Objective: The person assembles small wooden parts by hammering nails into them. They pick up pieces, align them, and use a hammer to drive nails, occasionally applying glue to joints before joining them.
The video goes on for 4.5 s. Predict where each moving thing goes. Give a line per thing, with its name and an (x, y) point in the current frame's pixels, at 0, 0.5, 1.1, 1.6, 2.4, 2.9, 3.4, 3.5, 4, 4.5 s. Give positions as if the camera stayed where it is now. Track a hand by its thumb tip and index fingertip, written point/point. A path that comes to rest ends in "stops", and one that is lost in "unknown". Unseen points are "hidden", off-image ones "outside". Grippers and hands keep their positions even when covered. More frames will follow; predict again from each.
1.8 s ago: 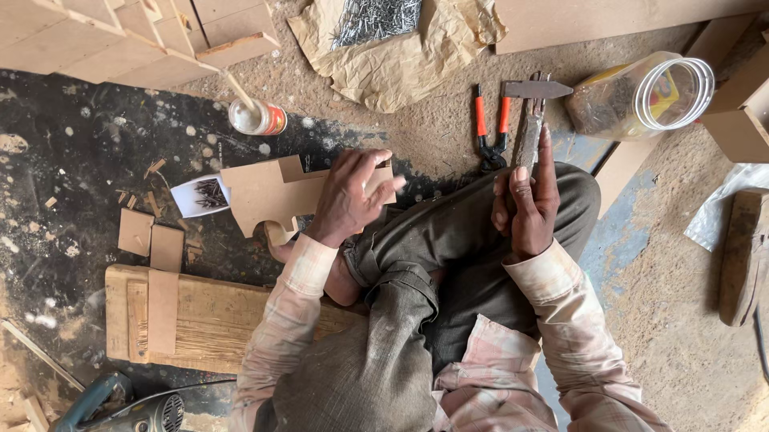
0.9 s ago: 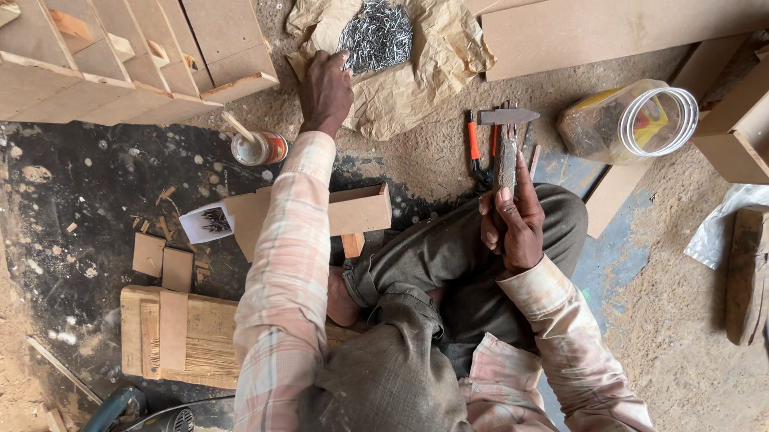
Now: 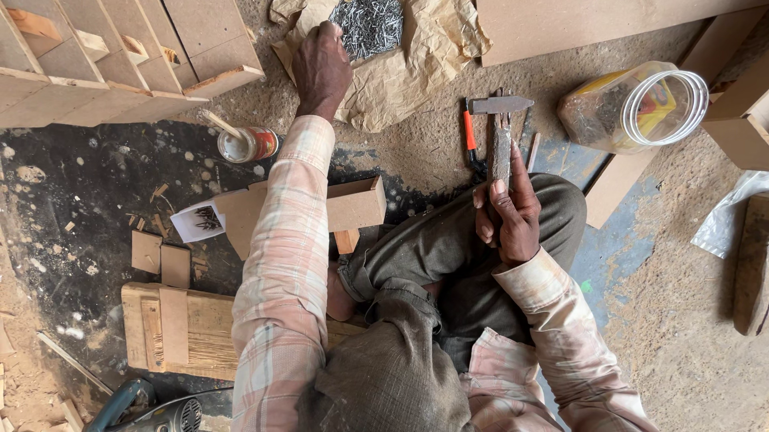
hammer with wooden handle: (501, 144) (508, 146) (509, 149) (510, 150) (509, 153) (449, 218) (422, 236) (421, 243) (417, 240) (422, 229)
assembled wooden toy truck body: (328, 210) (328, 210) (328, 210) (305, 221) stops
small nail: hidden (341, 86) (374, 218) (379, 218) (384, 219) (381, 217) (380, 218) (381, 219) (381, 216) hidden
left hand: (340, 37)/(336, 23) (335, 96)/(335, 94) (376, 220)/(367, 212) (378, 217)/(365, 210) (380, 216)/(370, 211) (381, 220)/(372, 216) (380, 220)/(370, 215) (378, 221)/(369, 216) (378, 220)/(368, 215) (391, 231)/(354, 202)
right hand: (498, 186)/(514, 144) (503, 192)/(521, 148) (504, 196)/(525, 151) (505, 194)/(526, 150) (504, 199)/(527, 153) (462, 256)/(470, 212) (451, 270)/(435, 242) (448, 272)/(435, 250) (445, 272)/(432, 246) (454, 263)/(435, 238)

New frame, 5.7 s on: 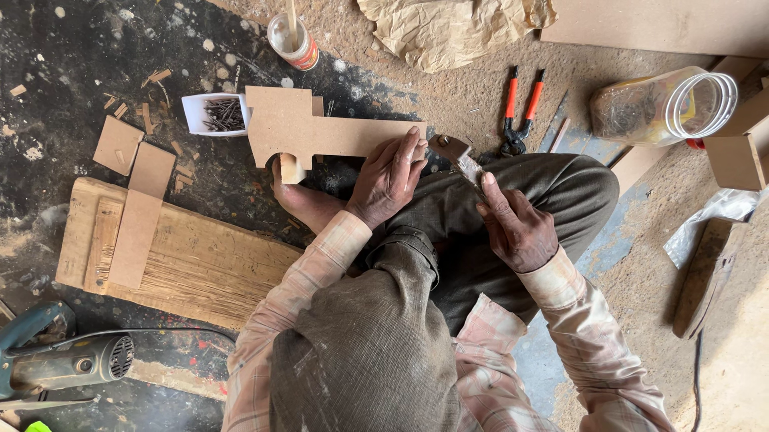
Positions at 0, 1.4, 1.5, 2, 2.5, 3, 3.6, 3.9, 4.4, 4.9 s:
hammer with wooden handle: (469, 168) (464, 168) (454, 168) (450, 163) (458, 161) (451, 165) (450, 161) (465, 146) (475, 125) (481, 154)
assembled wooden toy truck body: (330, 136) (327, 132) (326, 132) (326, 132) (326, 132) (326, 132) (327, 133) (327, 132) (332, 127) (389, 133)
left hand: (423, 163)/(414, 127) (421, 160)/(399, 119) (421, 158)/(399, 118) (423, 150)/(406, 113) (421, 146)/(405, 112) (423, 151)/(407, 117) (423, 144)/(408, 113) (426, 146)/(404, 111) (385, 174)/(384, 127) (408, 206)/(424, 205)
right hand: (481, 209)/(488, 173) (477, 208)/(484, 173) (472, 211)/(472, 174) (473, 210)/(469, 170) (473, 203)/(476, 168) (471, 208)/(469, 170) (471, 207)/(467, 171) (477, 188)/(493, 150) (474, 139)/(489, 107) (489, 162)/(463, 162)

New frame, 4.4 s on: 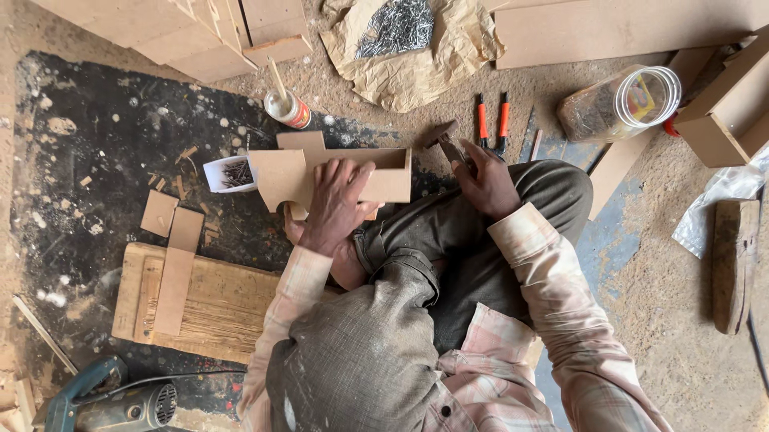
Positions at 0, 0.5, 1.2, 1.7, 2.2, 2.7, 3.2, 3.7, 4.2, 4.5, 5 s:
hammer with wooden handle: (452, 150) (461, 175) stops
assembled wooden toy truck body: (327, 172) (370, 166) (606, 190) outside outside outside outside (727, 186) stops
wooden base panel with blocks: (275, 26) (275, 26) (275, 26) (275, 26) (275, 26) (275, 26) (275, 26) (275, 26) (275, 26) outside outside
left hand: (379, 205)/(370, 164) (391, 226)/(402, 222) (386, 233)/(373, 213) (357, 228)/(335, 210) (343, 231)/(320, 210) (354, 237)/(336, 212) (354, 241)/(339, 218) (323, 217)/(298, 193) (291, 93)/(275, 61) (301, 40)/(298, 21) outside
right hand: (453, 163)/(462, 133) (467, 180)/(448, 184) (626, 306)/(622, 259) (748, 298)/(734, 289) outside outside outside/(766, 203) (742, 232)/outside (553, 193)/(574, 171) (536, 193)/(553, 172) (531, 186)/(544, 168)

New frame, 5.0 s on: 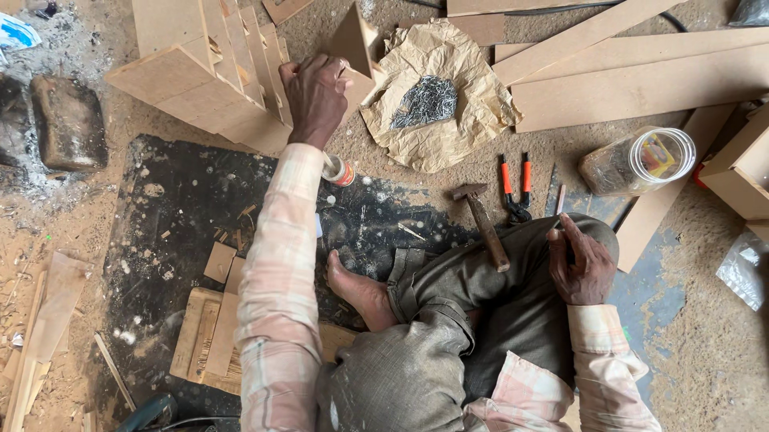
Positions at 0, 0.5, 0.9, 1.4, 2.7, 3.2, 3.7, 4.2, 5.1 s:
wooden base panel with blocks: (353, 58) (458, 189) (437, 208) (453, 203) (396, 228) (394, 231) (388, 227) stops
left hand: (341, 79)/(342, 67) (406, 227)/(415, 213) (392, 266)/(396, 256) (391, 260)/(362, 216) (343, 262)/(329, 233) (340, 264)/(324, 234) (331, 337)/(326, 328) (343, 356)/(337, 344) (353, 347)/(345, 333)
right hand: (550, 232)/(561, 216) (530, 195)/(506, 168) (460, 203)/(426, 199) (443, 216)/(438, 197) (385, 251)/(386, 235) (378, 257)/(380, 241) (464, 240)/(477, 211) (488, 226)/(490, 194) (468, 194)/(470, 163)

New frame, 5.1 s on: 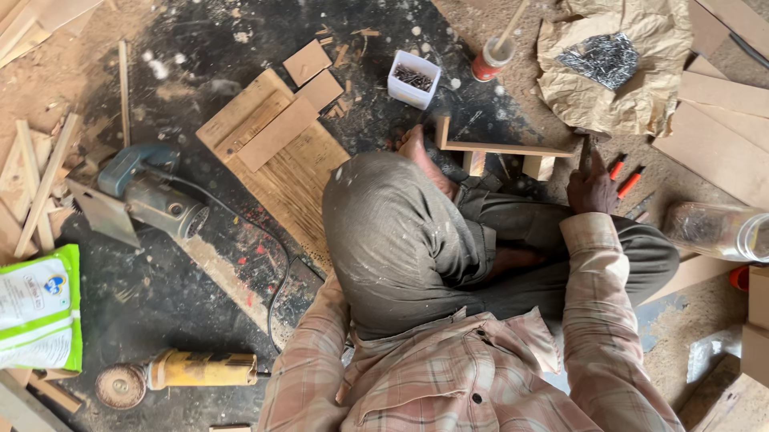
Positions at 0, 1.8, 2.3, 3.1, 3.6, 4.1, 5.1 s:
truck-shaped side panel: hidden outside outside (327, 280) (411, 255) (424, 245) (480, 210)
truck-shaped side panel: hidden outside outside (331, 275) (413, 254) (425, 244) (479, 209)
left hand: (376, 228)/(377, 213) (258, 423)/outside (252, 414)/outside (309, 286)/(338, 264) (396, 244)/(428, 242) (417, 226)/(442, 233) (421, 267)/(401, 209)

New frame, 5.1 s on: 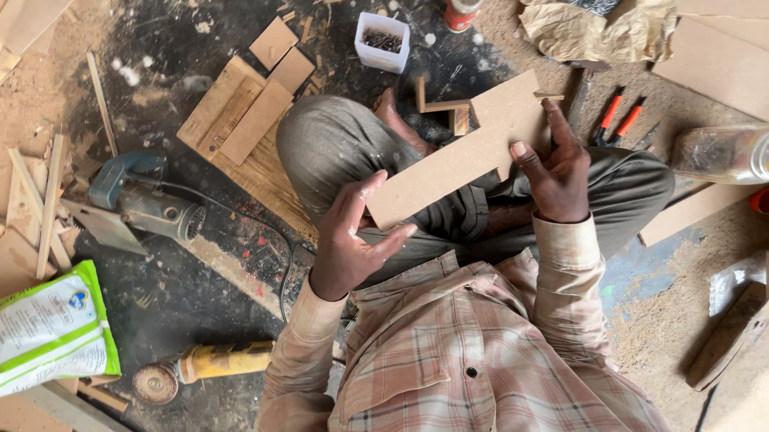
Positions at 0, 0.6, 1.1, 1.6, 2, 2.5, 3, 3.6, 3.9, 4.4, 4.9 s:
wooden base panel with blocks: (457, 107) (457, 107) (457, 107) (457, 107) (457, 107) (457, 107) (457, 107) (457, 107) (490, 96) (498, 95) (497, 96)
truck-shaped side panel: (463, 162) (471, 156) (468, 150) (464, 128) (366, 36) (373, 34) (358, 21) (370, 13) outside stops
truck-shaped side panel: (463, 162) (469, 157) (466, 151) (463, 129) (368, 33) (374, 32) (362, 22) (397, 16) (467, 54) (449, 50) (448, 49)
left hand: (410, 229)/(380, 173) (392, 216)/(376, 173) (386, 203)/(373, 159) (387, 175)/(379, 126) (319, 81)/(304, 36) (329, 77)/(316, 34) (312, 75)/(295, 35) (342, 73)/(328, 26) (399, 82)/(397, 40) (400, 69)/(403, 26) (414, 122)/(418, 58)
right hand: (514, 147)/(545, 102) (534, 175)/(561, 117) (535, 164)/(567, 116) (527, 149)/(560, 101) (540, 152)/(560, 123) (534, 147)/(548, 127) (537, 144)/(552, 125) (535, 136)/(578, 107) (516, 125)/(567, 82) (526, 127)/(572, 89) (526, 124)/(575, 88)

